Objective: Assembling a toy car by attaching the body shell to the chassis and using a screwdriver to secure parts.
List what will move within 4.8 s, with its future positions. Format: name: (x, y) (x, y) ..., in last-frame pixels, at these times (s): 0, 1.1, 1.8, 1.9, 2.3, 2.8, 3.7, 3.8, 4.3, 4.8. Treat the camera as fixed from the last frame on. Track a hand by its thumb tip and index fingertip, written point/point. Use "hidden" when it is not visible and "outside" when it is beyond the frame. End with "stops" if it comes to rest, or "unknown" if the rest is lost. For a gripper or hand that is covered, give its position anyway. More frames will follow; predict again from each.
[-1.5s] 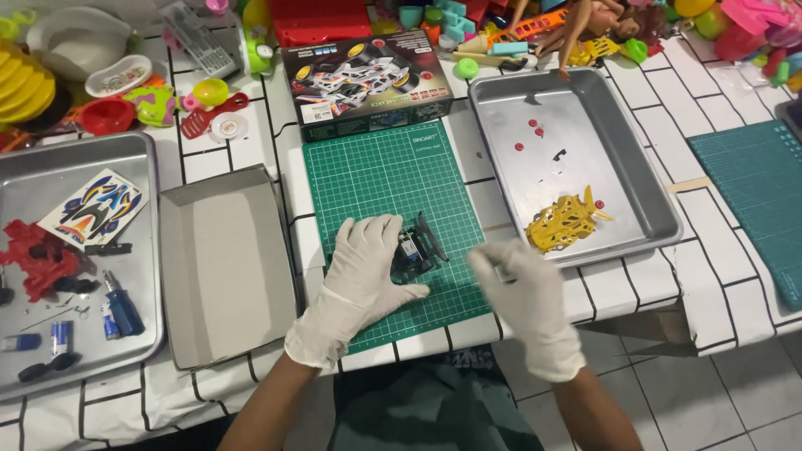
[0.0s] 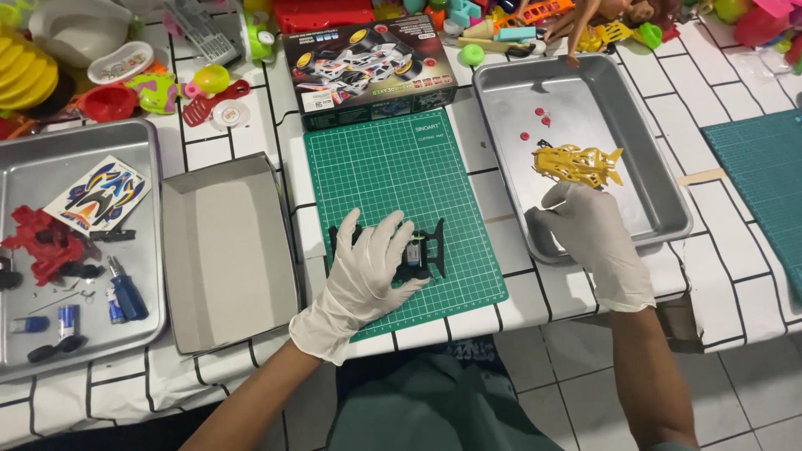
black toy car chassis: (401, 253) (405, 255) (403, 255) (402, 255) (397, 254) (389, 248) (388, 242) (392, 238) (401, 239) (411, 239)
yellow car body shell: (575, 165) (575, 165) (575, 165) (575, 165) (575, 165) (575, 165) (575, 165) (575, 165) (575, 172) (523, 157)
left hand: (424, 279)/(411, 227) (418, 280)/(408, 234) (421, 279)/(406, 234) (424, 279)/(407, 235) (414, 278)/(403, 223) (372, 283)/(352, 213) (370, 275)/(357, 217) (371, 271)/(353, 215) (379, 291)/(347, 220) (385, 282)/(357, 223)
right hand: (536, 217)/(539, 206) (412, 228)/(408, 215) (421, 230)/(418, 216) (420, 232)/(411, 216) (410, 299)/(394, 210) (419, 276)/(399, 201) (427, 290)/(408, 177) (461, 229)/(454, 154) (596, 198)/(599, 152) (562, 183)/(549, 146)

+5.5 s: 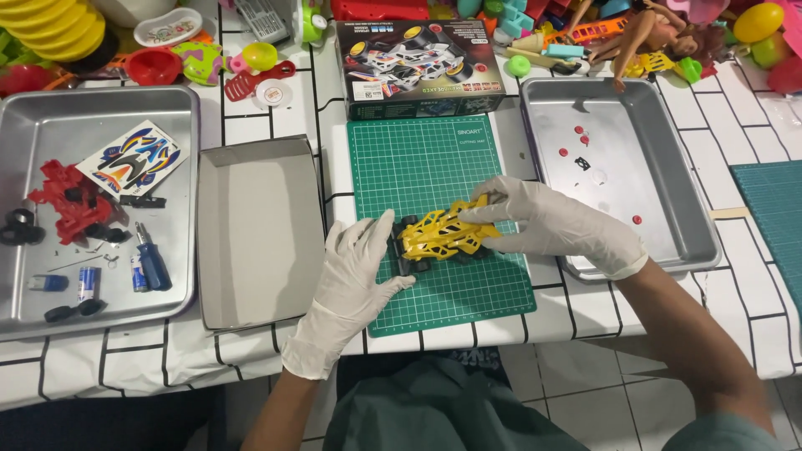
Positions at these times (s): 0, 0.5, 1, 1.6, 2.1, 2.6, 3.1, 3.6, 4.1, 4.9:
black toy car chassis: (432, 248) (439, 247) (478, 196) (466, 237) (471, 238) (475, 242) (466, 227) (450, 216) stops
yellow car body shell: (445, 233) (448, 234) (466, 214) (462, 257) (464, 261) (475, 263) (468, 248) (457, 235) (448, 235) (449, 237)
small black body clip: (583, 164) (583, 164) (583, 164) (583, 164) (583, 164) (583, 164) (576, 157) (541, 192) (465, 220) (460, 219)
left hand: (414, 281)/(390, 209) (411, 283)/(416, 228) (448, 273)/(416, 197) (473, 251)/(469, 218) (492, 266)/(475, 222) (477, 261)/(470, 231) (468, 240)/(459, 218) (452, 225)/(446, 206) (447, 225)/(440, 202) (453, 225)/(448, 206)
right hand: (487, 242)/(467, 219) (495, 236)/(495, 185) (482, 228)/(511, 184) (471, 256)/(469, 236) (483, 256)/(476, 245) (523, 256)/(514, 203) (583, 159)/(576, 149) (559, 208)/(549, 192) (472, 227)/(469, 222) (471, 225)/(466, 219)

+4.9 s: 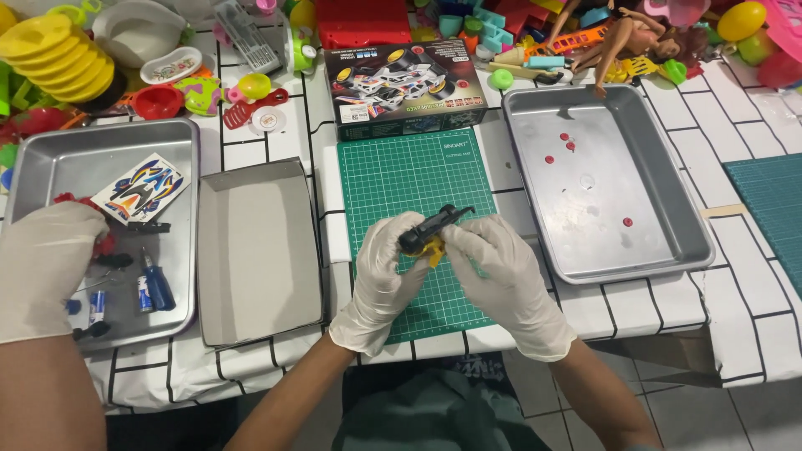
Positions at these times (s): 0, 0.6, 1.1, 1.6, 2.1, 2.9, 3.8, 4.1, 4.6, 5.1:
black toy car chassis: (431, 229) (431, 234) (435, 239) (434, 252) (431, 262) (422, 210) (438, 247) (434, 259) (432, 269) (432, 269)
yellow car body shell: (431, 252) (433, 258) (436, 260) (437, 271) (441, 282) (423, 228) (434, 241) (430, 249) (430, 260) (430, 260)
small red roller: (627, 222) (627, 222) (627, 222) (627, 222) (627, 222) hidden hidden (526, 249) (487, 266) (486, 268)
left hand: (435, 240)/(427, 222) (437, 246)/(429, 227) (443, 251)/(429, 231) (452, 261)/(438, 239) (455, 260)/(442, 242) (442, 244)/(395, 192) (455, 283)/(415, 201) (432, 294)/(409, 226) (424, 306)/(394, 236) (425, 304)/(395, 236)
right hand: (452, 239)/(444, 234) (446, 249)/(443, 240) (464, 251)/(474, 194) (449, 264)/(456, 208) (452, 265)/(434, 233) (575, 206)/(577, 182) (649, 207)/(638, 205) (523, 255)/(515, 241) (488, 273)/(482, 254) (488, 276)/(480, 259)

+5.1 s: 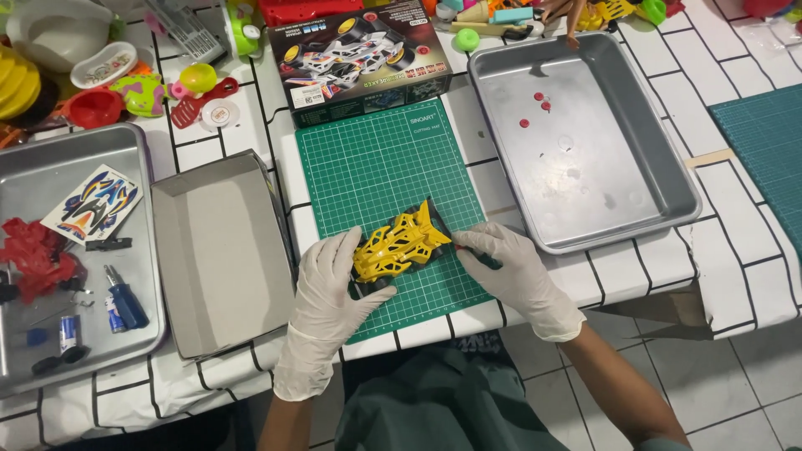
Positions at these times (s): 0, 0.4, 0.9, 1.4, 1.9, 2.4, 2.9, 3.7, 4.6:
right hand: (462, 254)/(452, 238) (459, 254)/(455, 237) (462, 254)/(454, 237) (467, 241)/(456, 233) (461, 251)/(452, 235) (460, 253)/(456, 236) (455, 257)/(457, 237) (479, 250)/(455, 242) (481, 247)/(455, 240)

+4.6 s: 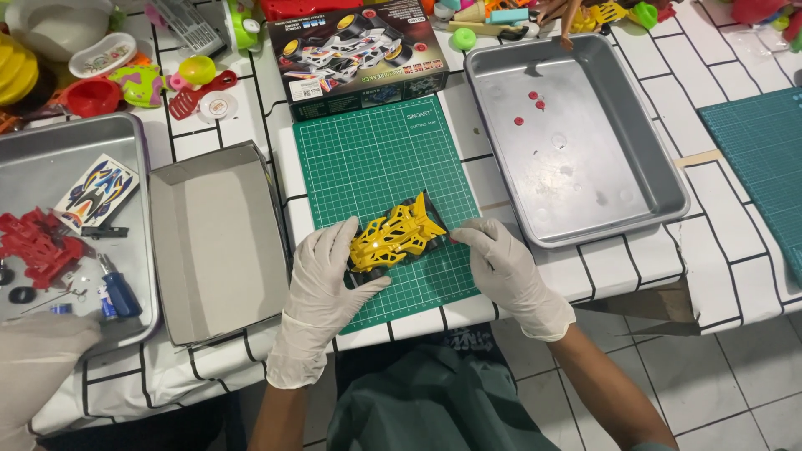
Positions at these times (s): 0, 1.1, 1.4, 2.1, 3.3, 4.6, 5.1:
yellow car body shell: (395, 236) (397, 234) (408, 230) (397, 252) (400, 248) stops
small red roller: (454, 239) (455, 237) (454, 239) (435, 286) (435, 284) hidden hidden
small red roller: (540, 104) (540, 104) (540, 104) hidden (443, 225) (450, 229) (447, 285)
small red roller: (519, 120) (519, 120) (519, 120) (519, 120) (519, 120) hidden (457, 167)
left hand: (393, 283)/(355, 218) (400, 287)/(362, 213) (406, 267)/(391, 206) (378, 281)/(394, 227) (415, 294)/(381, 227) (435, 270)/(411, 237) (402, 296)/(418, 257)
right hand: (475, 241)/(450, 233) (500, 238)/(472, 227) (573, 110)/(564, 96) (545, 103)/(538, 100) (447, 230)/(439, 212) (536, 120)/(543, 132) (456, 174)/(450, 159)

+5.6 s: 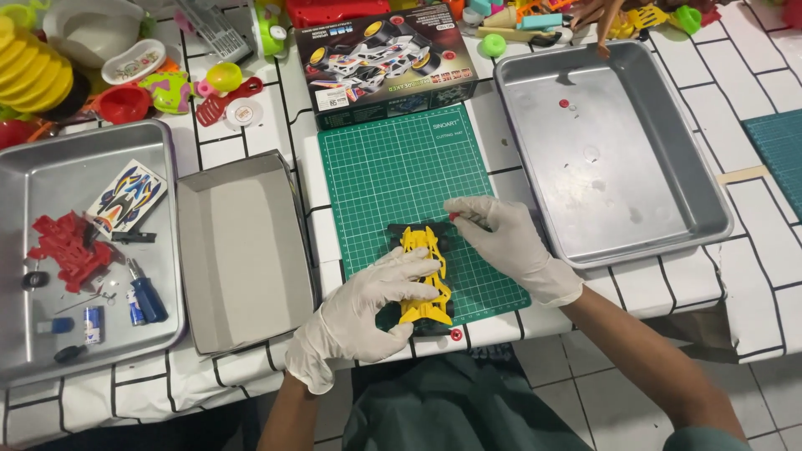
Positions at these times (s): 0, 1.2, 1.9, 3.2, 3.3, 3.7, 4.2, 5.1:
black toy car chassis: (421, 279) (419, 283) (420, 286) (436, 279) (435, 279) (429, 276) (428, 275) (439, 266)
yellow car body shell: (424, 276) (420, 281) (421, 284) (436, 281) (435, 280) (428, 275) (425, 274) (437, 260)
small red roller: hidden (385, 338) (389, 342) hidden hidden hidden hidden (379, 247)
small red roller: (456, 335) (447, 335) (452, 337) hidden hidden hidden hidden (395, 306)
small red roller: (454, 217) (446, 231) (443, 228) (476, 294) (475, 295) (470, 294) (466, 293) (504, 271)
small red roller: (563, 103) (563, 103) (563, 103) (476, 225) (468, 236) (456, 233) (454, 234) (483, 215)
left hand: (412, 327)/(443, 292) (422, 293)/(424, 260) (426, 295)/(424, 260) (402, 304)/(432, 251) (397, 304)/(428, 252) (399, 303)/(428, 252) (400, 303)/(427, 251) (577, 362)/(551, 329)
right hand: (459, 223)/(446, 206) (454, 235)/(441, 219) (472, 241)/(481, 238) (488, 235)/(480, 222) (474, 240)/(466, 228) (463, 239)/(453, 228) (468, 250)/(480, 256) outside/(688, 145)

